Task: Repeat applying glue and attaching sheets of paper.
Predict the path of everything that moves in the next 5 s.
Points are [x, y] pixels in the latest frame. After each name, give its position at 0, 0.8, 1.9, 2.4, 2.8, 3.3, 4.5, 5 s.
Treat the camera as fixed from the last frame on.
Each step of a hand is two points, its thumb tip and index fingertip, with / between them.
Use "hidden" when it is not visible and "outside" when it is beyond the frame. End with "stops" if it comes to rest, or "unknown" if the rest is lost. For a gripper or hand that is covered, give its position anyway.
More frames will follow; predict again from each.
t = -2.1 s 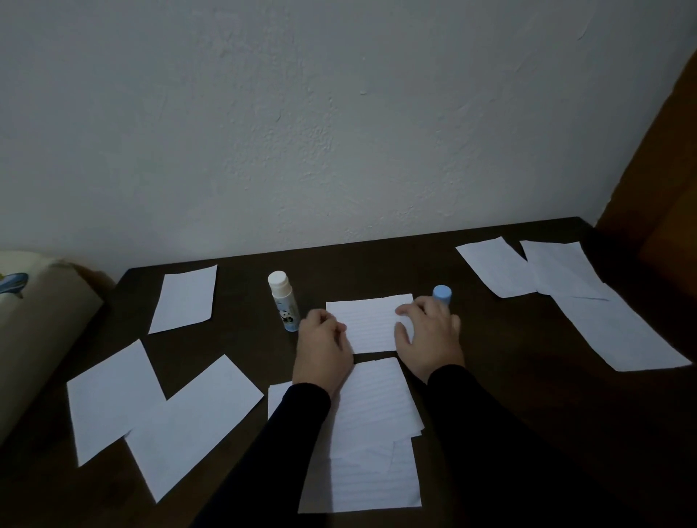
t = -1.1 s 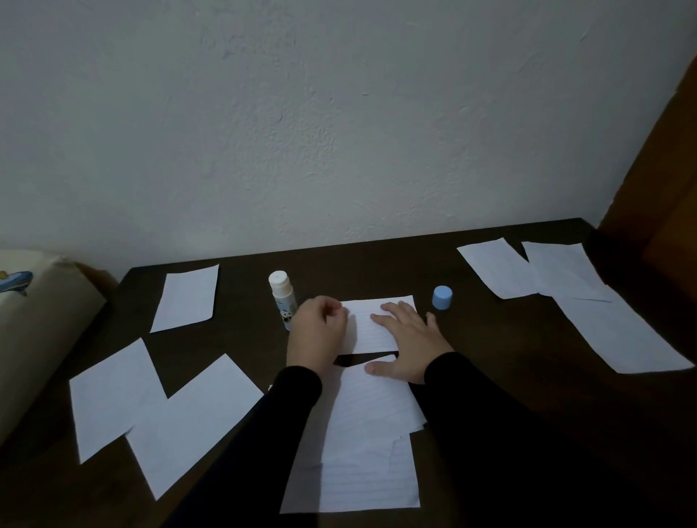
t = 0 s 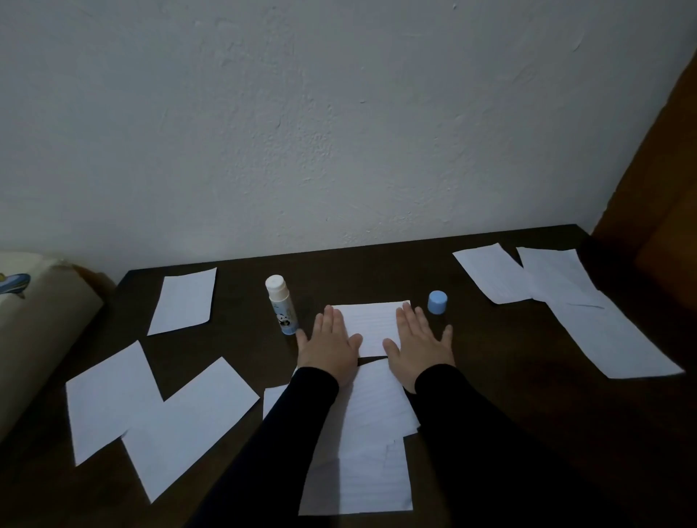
white and blue glue stick: [282, 305] [282, 305] [254, 327] [233, 372] [234, 373] [233, 376] [180, 349] [247, 309]
lined paper sheet with glued backing: [370, 329] [369, 328] [363, 331] [336, 355] [337, 410] [336, 416] [334, 410] [334, 410]
plain white paper sheet: [187, 426] [187, 426] [187, 426] [187, 426] [187, 426] [187, 426] [271, 346] [305, 332]
left hand: [356, 330]/[337, 306] [356, 342]/[354, 314] [283, 347]/[262, 339] [287, 401]/[239, 377] [285, 399]/[238, 375] [280, 397]/[239, 377] [200, 348]/[186, 335] [255, 311]/[247, 298]
right hand: [386, 335]/[399, 306] [380, 343]/[381, 314] [376, 334]/[395, 294] [354, 356]/[357, 323] [360, 404]/[371, 346] [363, 405]/[369, 369] [296, 334]/[291, 314] [327, 339]/[320, 307]

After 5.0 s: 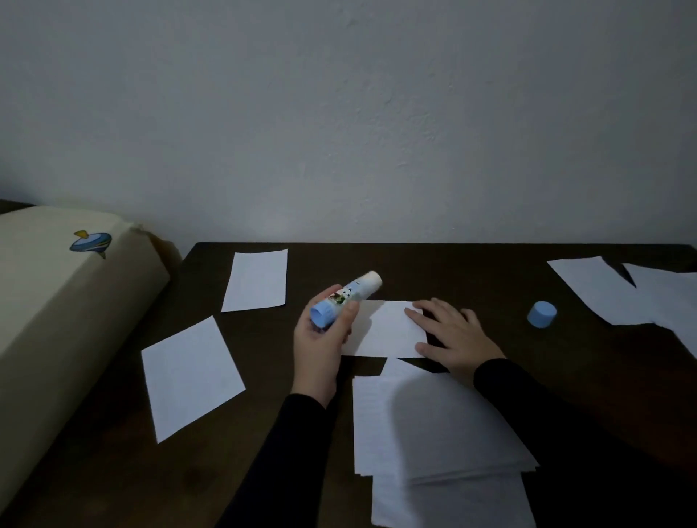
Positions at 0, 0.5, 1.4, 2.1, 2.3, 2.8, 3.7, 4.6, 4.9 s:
white and blue glue stick: [346, 298] [369, 312] [374, 309] [330, 299] [279, 300] [314, 298] [394, 314] [308, 300] [315, 300]
plain white paper sheet: [383, 329] [373, 322] [371, 322] [371, 321] [371, 315] [398, 287] [388, 315] [398, 312] [394, 310]
left hand: [353, 302]/[342, 286] [385, 326]/[372, 299] [376, 329]/[368, 291] [337, 317]/[321, 281] [305, 305]/[262, 290] [335, 308]/[300, 284] [406, 335]/[395, 302] [331, 308]/[296, 288] [336, 308]/[303, 287]
right hand: [414, 340]/[404, 304] [410, 338]/[406, 303] [409, 344]/[403, 304] [410, 343]/[405, 303] [407, 339]/[408, 306] [414, 329]/[407, 307] [408, 345]/[401, 323] [403, 343]/[404, 327] [415, 327]/[410, 312]

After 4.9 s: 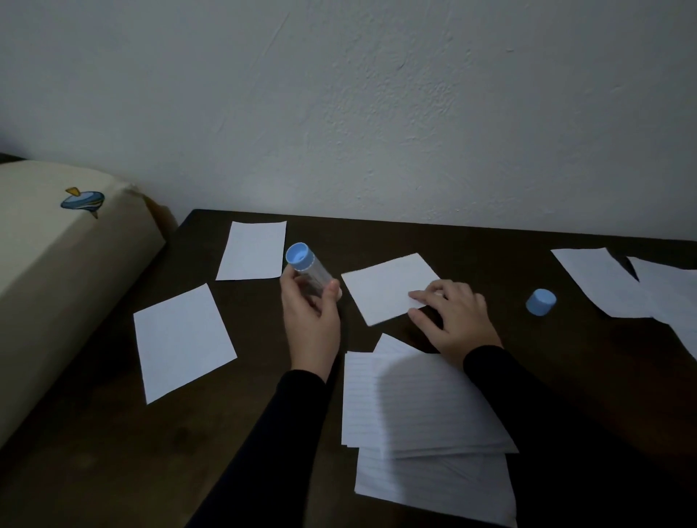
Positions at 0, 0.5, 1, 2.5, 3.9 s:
white and blue glue stick: [313, 272] [320, 271] [379, 278] [315, 270] [372, 285]
plain white paper sheet: [392, 288] [388, 292] [378, 299] [385, 292] [387, 295]
left hand: [334, 282]/[301, 258] [340, 283]/[307, 257] [390, 299]/[379, 264] [335, 281]/[304, 257] [376, 304]/[368, 264]
right hand: [412, 306]/[409, 292] [420, 306]/[408, 303] [409, 328]/[397, 302] [414, 309]/[399, 297] [408, 325]/[404, 310]

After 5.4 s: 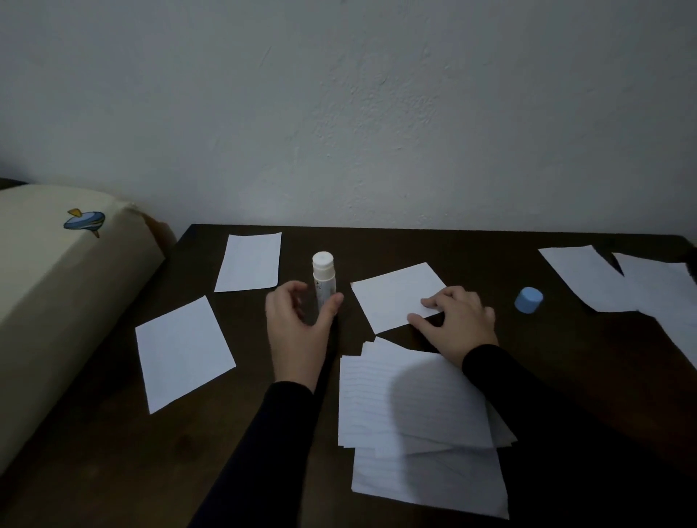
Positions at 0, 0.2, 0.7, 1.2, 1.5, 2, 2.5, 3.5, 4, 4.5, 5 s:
plain white paper sheet: [400, 297] [406, 304] [414, 306] [449, 305] [452, 298] [450, 303] [450, 305] [448, 328] hidden hidden hidden
lined white paper sheet: [589, 279] [589, 279] [589, 279] [589, 279] [583, 273] [569, 285] [540, 279] [442, 301] [441, 302] [439, 310] [435, 311]
left hand: [337, 295]/[309, 285] [408, 349]/[392, 337] [413, 369]/[399, 356] [442, 317]/[424, 295] [442, 309]/[419, 281] [436, 311]/[416, 282] [436, 313]/[421, 284] [419, 299]/[422, 288] [423, 304]/[425, 309] [412, 311]/[421, 290] [436, 310]/[436, 287]
right hand: [411, 309]/[424, 296] [418, 318]/[429, 304] [428, 323]/[437, 307] [535, 289]/[537, 278] [574, 303]/[588, 295] [582, 308]/[623, 303] [598, 301]/[596, 300] [489, 294]/[484, 289] [482, 298]/[481, 279] [474, 312]/[468, 296] [462, 316]/[445, 285]

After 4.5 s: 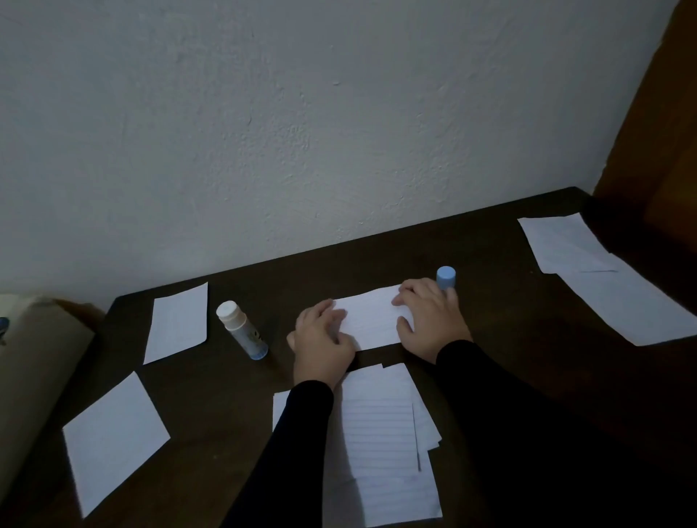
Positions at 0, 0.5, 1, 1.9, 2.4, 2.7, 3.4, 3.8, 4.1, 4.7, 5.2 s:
white and blue glue stick: [242, 331] [242, 331] [242, 331] [242, 331] [242, 331] [242, 331] [225, 389] [208, 433] [207, 430] [209, 426] [138, 405]
lined white paper sheet: [370, 319] [368, 320] [368, 319] [369, 327] [367, 329] [368, 331] [354, 312] [358, 388] [365, 396] [367, 408] [367, 408]
left hand: [339, 329]/[345, 306] [362, 321]/[361, 298] [363, 318]/[331, 299] [346, 348]/[331, 315] [335, 352]/[329, 317] [309, 342]/[307, 336] [243, 387]/[225, 376] [229, 433]/[202, 417] [228, 430]/[198, 414] [222, 425]/[199, 403] [143, 401]/[130, 395]
right hand: [397, 314]/[391, 299] [389, 321]/[368, 294] [371, 322]/[378, 289] [387, 341]/[396, 306] [394, 332]/[388, 296] [392, 335]/[393, 294] [378, 334]/[378, 293] [375, 414]/[376, 352] [382, 421]/[386, 382] [355, 408]/[347, 379] [208, 369]/[203, 349]

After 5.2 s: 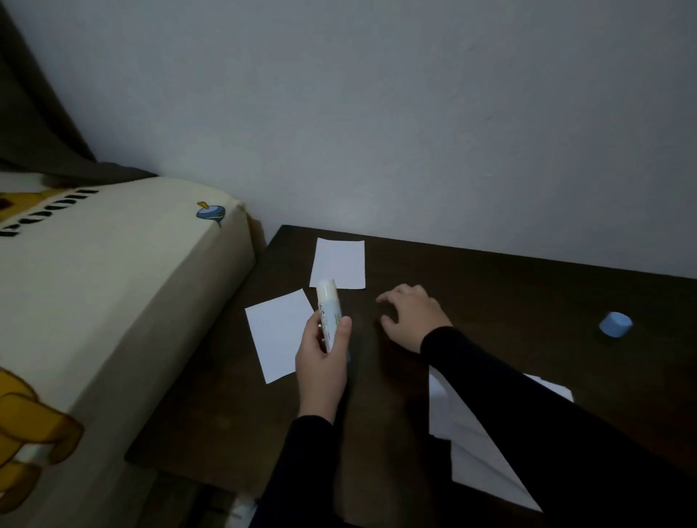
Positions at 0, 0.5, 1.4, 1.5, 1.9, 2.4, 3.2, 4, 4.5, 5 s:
white and blue glue stick: [331, 317] [333, 307] [377, 314] [386, 312] [426, 310] [476, 299] [476, 306] [485, 307] [447, 291] [406, 272]
plain white paper sheet: [339, 263] [346, 265] [436, 319] [447, 315] [461, 315] [468, 317] stops
left hand: [345, 316]/[321, 306] [345, 306]/[323, 298] [395, 316]/[364, 293] [405, 316]/[375, 297] [446, 318]/[427, 296] [495, 309]/[477, 296] [494, 315]/[488, 297] [495, 320]/[501, 303] [457, 303]/[454, 273] [426, 282]/[407, 259]
right hand: [381, 314]/[374, 296] [353, 313]/[357, 286] [448, 333]/[448, 313] [460, 329]/[461, 314] [509, 336]/[495, 319] [513, 336]/[501, 326] [504, 354]/[501, 338] [499, 350]/[499, 322] stops

